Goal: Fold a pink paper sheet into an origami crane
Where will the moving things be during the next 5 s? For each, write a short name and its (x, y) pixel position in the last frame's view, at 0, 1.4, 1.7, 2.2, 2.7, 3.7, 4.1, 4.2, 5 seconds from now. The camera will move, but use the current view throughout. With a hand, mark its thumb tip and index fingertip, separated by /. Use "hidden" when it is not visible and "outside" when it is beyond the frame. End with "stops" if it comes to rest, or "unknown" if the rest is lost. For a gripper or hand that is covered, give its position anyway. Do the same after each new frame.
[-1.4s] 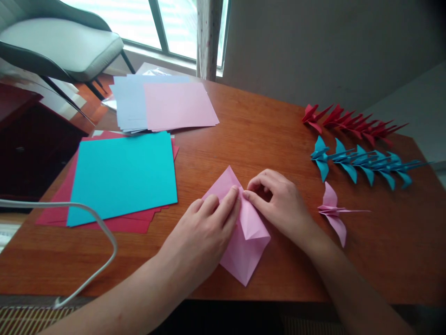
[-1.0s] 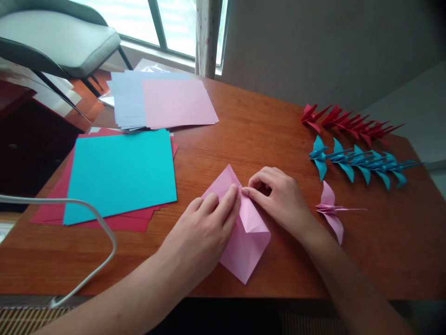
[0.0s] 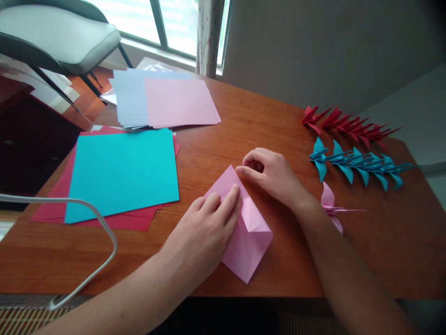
left hand: (227, 220)/(241, 198) (225, 221)/(242, 199) (225, 219)/(241, 199) (230, 218)/(242, 197) (225, 199)/(217, 175) (226, 195)/(225, 189) (223, 202)/(221, 187) (219, 200)/(218, 179) (222, 223)/(243, 192)
right hand: (236, 170)/(246, 172) (228, 158)/(241, 161) (237, 174)/(248, 171) (250, 196)/(256, 187) (260, 197)/(254, 179) (242, 197)/(236, 187) (242, 196)/(235, 180) (243, 196)/(236, 180) (248, 191)/(243, 181)

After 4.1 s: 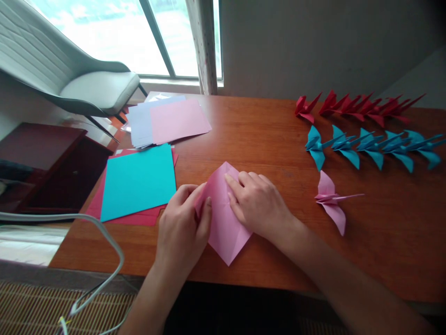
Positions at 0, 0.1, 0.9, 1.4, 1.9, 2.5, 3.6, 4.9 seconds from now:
pink square origami sheet: (227, 207) (227, 207) (234, 211) (235, 212) (236, 212) (234, 211) (236, 211) (230, 210)
left hand: (210, 199)/(211, 186) (208, 198)/(207, 180) (213, 218)/(229, 189) (236, 233)/(234, 194) (231, 230)/(235, 197) (213, 221)/(225, 190) (218, 223)/(233, 196) (205, 193)/(204, 183)
right hand: (232, 192)/(226, 179) (233, 192)/(228, 180) (238, 187)/(234, 179) (238, 187)/(228, 172) (238, 188)/(230, 171) (237, 186)/(231, 172) (243, 181)/(236, 171) (237, 191)/(227, 188)

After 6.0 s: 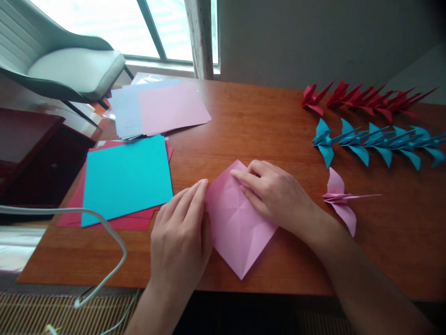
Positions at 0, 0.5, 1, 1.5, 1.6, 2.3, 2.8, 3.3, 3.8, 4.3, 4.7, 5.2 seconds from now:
left hand: (205, 211)/(209, 182) (212, 228)/(219, 190) (223, 232)/(236, 198) (225, 235)/(239, 202) (226, 235)/(240, 203) (240, 237)/(245, 205) (236, 237)/(244, 206) (237, 237)/(245, 206) stops
right hand: (243, 186)/(233, 178) (246, 183)/(238, 167) (245, 183)/(237, 167) (245, 182)/(237, 167) (246, 182)/(237, 168) (234, 183)/(239, 161) (233, 183)/(240, 163) (234, 182)/(239, 162) (234, 182)/(239, 162) (233, 182)/(239, 161) (234, 182)/(239, 161) (235, 168)/(241, 155)

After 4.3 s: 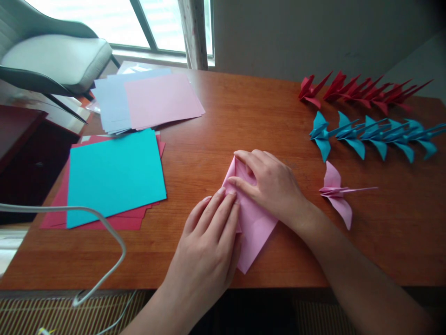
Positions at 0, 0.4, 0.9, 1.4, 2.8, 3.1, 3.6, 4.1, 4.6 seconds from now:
right hand: (229, 178)/(235, 156) (229, 178)/(235, 156) (231, 163)/(236, 150) (232, 150)/(237, 139) (238, 152)/(234, 146) (229, 167)/(233, 154) (230, 164)/(233, 148) (227, 169)/(232, 148) (221, 184)/(229, 149)

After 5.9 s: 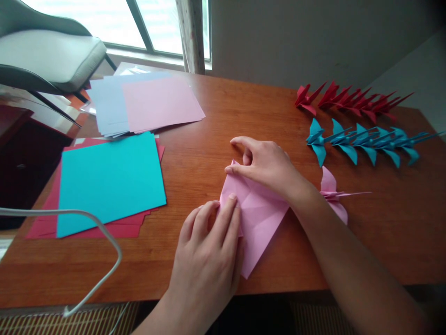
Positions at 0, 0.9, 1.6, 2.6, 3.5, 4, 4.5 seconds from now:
right hand: (230, 165)/(231, 147) (230, 172)/(233, 148) (226, 177)/(229, 156) (226, 180)/(226, 154) (230, 163)/(227, 154) (232, 157)/(227, 150) (226, 180)/(222, 157)

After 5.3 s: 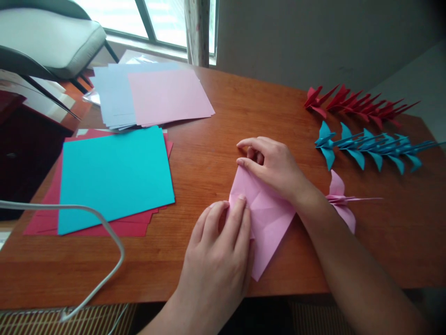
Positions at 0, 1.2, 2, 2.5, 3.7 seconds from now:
left hand: (245, 238)/(249, 207) (248, 240)/(250, 207) (248, 238)/(251, 206) (240, 234)/(249, 203) (218, 188)/(207, 166)
right hand: (240, 161)/(237, 153) (232, 187)/(231, 159) (239, 159)/(240, 152) (250, 154)/(244, 153) (265, 165)/(258, 156)

